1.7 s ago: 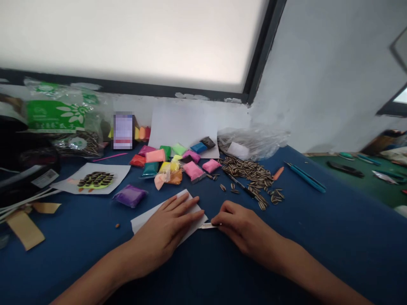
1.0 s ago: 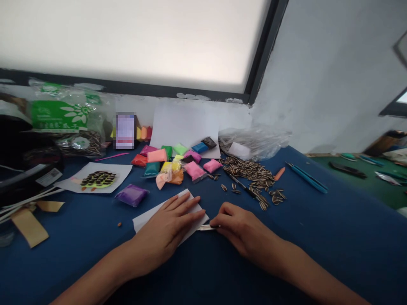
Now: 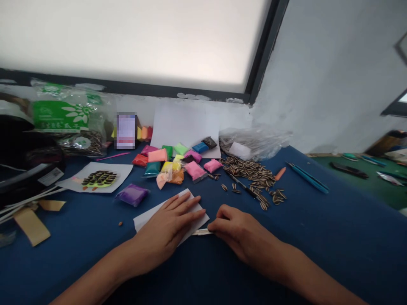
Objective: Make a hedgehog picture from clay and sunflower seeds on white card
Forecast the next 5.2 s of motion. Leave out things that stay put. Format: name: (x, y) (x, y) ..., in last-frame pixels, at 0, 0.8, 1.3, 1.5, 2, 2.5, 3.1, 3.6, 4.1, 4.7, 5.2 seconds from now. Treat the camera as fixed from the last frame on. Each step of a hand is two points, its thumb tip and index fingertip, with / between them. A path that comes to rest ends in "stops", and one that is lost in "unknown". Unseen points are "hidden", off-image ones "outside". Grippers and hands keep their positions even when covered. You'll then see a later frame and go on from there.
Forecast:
silver utility knife: (206, 231) (210, 228) (221, 210) (222, 209) (219, 209) (218, 208) (216, 213) (209, 218) (207, 222) (205, 225) (204, 227)
left hand: (190, 224)/(209, 212) (181, 214)/(200, 206) (177, 204)/(187, 200) (179, 210)/(191, 202) (185, 214)/(188, 198) (185, 212)/(193, 193) (183, 210)/(193, 196) (178, 213)/(191, 201) (185, 222)/(198, 204) unknown
right hand: (216, 230)/(210, 237) (221, 226)/(212, 231) (229, 211)/(221, 213) (229, 210)/(222, 211) (227, 211)/(219, 212) (227, 210)/(218, 211) (223, 215)/(215, 216) (216, 218)/(208, 219) (216, 220)/(206, 221) (215, 223)/(205, 227) (215, 224)/(204, 229)

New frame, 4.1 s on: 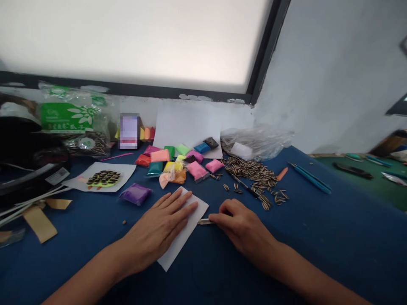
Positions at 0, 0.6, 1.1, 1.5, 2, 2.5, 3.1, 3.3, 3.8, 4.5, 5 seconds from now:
silver utility knife: (209, 221) (207, 225) (206, 226) (204, 229) (201, 233) (199, 238) (193, 243) (194, 245) (188, 249) (184, 254) (182, 262)
right hand: (218, 219)/(208, 221) (217, 222)/(207, 227) (217, 224)/(206, 228) (215, 226)/(204, 230) (213, 230)/(204, 235) (211, 233)/(203, 240) (207, 239)/(201, 247) (206, 239)/(199, 247) (204, 244)/(198, 254) (200, 247)/(196, 259) (199, 255)/(196, 267)

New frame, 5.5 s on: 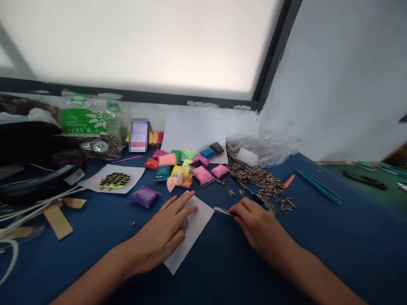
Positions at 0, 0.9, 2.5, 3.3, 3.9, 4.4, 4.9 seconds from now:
white paper sheet: (183, 230) (183, 227) (214, 237) (210, 238) (202, 224) (202, 227) (196, 229)
white paper half sheet: hidden hidden (171, 186) (190, 165) (193, 174) stops
silver utility knife: (228, 213) (242, 200) (258, 211) stops
left hand: (183, 224)/(200, 208) (177, 211)/(174, 209) (174, 185)/(169, 174) (189, 180)/(188, 171) (202, 202)/(197, 207) (197, 202)/(193, 203) (182, 204)/(180, 198)
right hand: (237, 217)/(229, 218) (255, 205)/(244, 203) (226, 208)/(225, 217) (226, 213)/(223, 217) (218, 221)/(219, 220) (221, 217)/(219, 218) (225, 228)/(213, 236)

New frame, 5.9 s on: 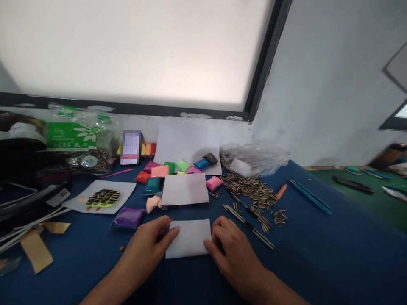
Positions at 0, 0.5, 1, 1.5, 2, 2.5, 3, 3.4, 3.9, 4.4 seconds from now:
white paper sheet: (189, 238) (191, 237) (190, 237) (188, 237) (189, 235) (192, 237) (191, 237) (193, 238) (194, 238) (195, 245)
left hand: (180, 227)/(165, 240) (176, 224)/(172, 235) (176, 225)/(172, 235) (168, 223)/(171, 217) (204, 279)/(203, 230) (202, 285)/(202, 232) (202, 288)/(202, 233) (197, 282)/(198, 232) (192, 262)/(197, 228) (185, 241)/(195, 244)
right hand: (208, 240)/(213, 248) (213, 232)/(211, 239) (198, 257)/(195, 233) (199, 254)/(195, 233) (206, 248)/(194, 232) (196, 273)/(195, 232) (203, 273)/(193, 235) (201, 292)/(198, 244) (211, 251)/(202, 243) (212, 246)/(204, 248)

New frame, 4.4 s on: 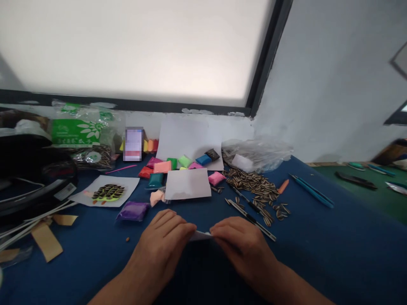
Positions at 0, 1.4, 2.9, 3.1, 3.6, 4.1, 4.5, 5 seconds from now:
white paper sheet: (200, 236) (199, 257) (202, 269) (200, 274) (184, 241) (205, 231) (185, 259) (174, 241)
silver utility knife: (252, 220) (252, 220) (252, 220) (252, 220) (252, 220) (252, 220) (252, 220) (241, 218)
left hand: (189, 231)/(199, 235) (206, 257)/(204, 254) (201, 244)/(202, 235) (200, 241)/(193, 247) (180, 214)/(174, 214) (179, 209)/(182, 221) (194, 229)/(185, 238) (177, 222)/(179, 208)
right hand: (216, 236)/(208, 239) (212, 230)/(221, 245) (212, 239)/(222, 253) (208, 256)/(215, 269) (215, 259)/(216, 264) (225, 220)/(222, 234) (218, 234)/(216, 236) (251, 222)/(245, 218)

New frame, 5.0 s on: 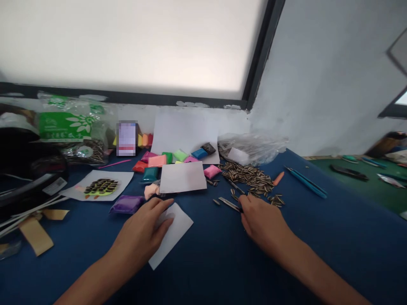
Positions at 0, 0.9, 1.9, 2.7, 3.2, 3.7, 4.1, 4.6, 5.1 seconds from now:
white paper sheet: (169, 232) (178, 242) (178, 243) (179, 236) (180, 241) (180, 238) stops
silver utility knife: (237, 208) (211, 222) (212, 232) (212, 227) (213, 228) (210, 226) (211, 226) (208, 227) (207, 227)
left hand: (172, 213)/(174, 200) (179, 242)/(183, 224) (184, 229)/(195, 213) (180, 223)/(195, 213) (183, 237)/(203, 228) (181, 231)/(198, 219) (184, 231)/(202, 228) stops
right hand: (246, 212)/(241, 208) (226, 224)/(217, 227) (227, 227)/(220, 234) (225, 223)/(217, 228) (224, 225)/(218, 229) (222, 224)/(215, 227) (221, 223)/(214, 227) (220, 224)/(209, 226) (218, 226)/(208, 229)

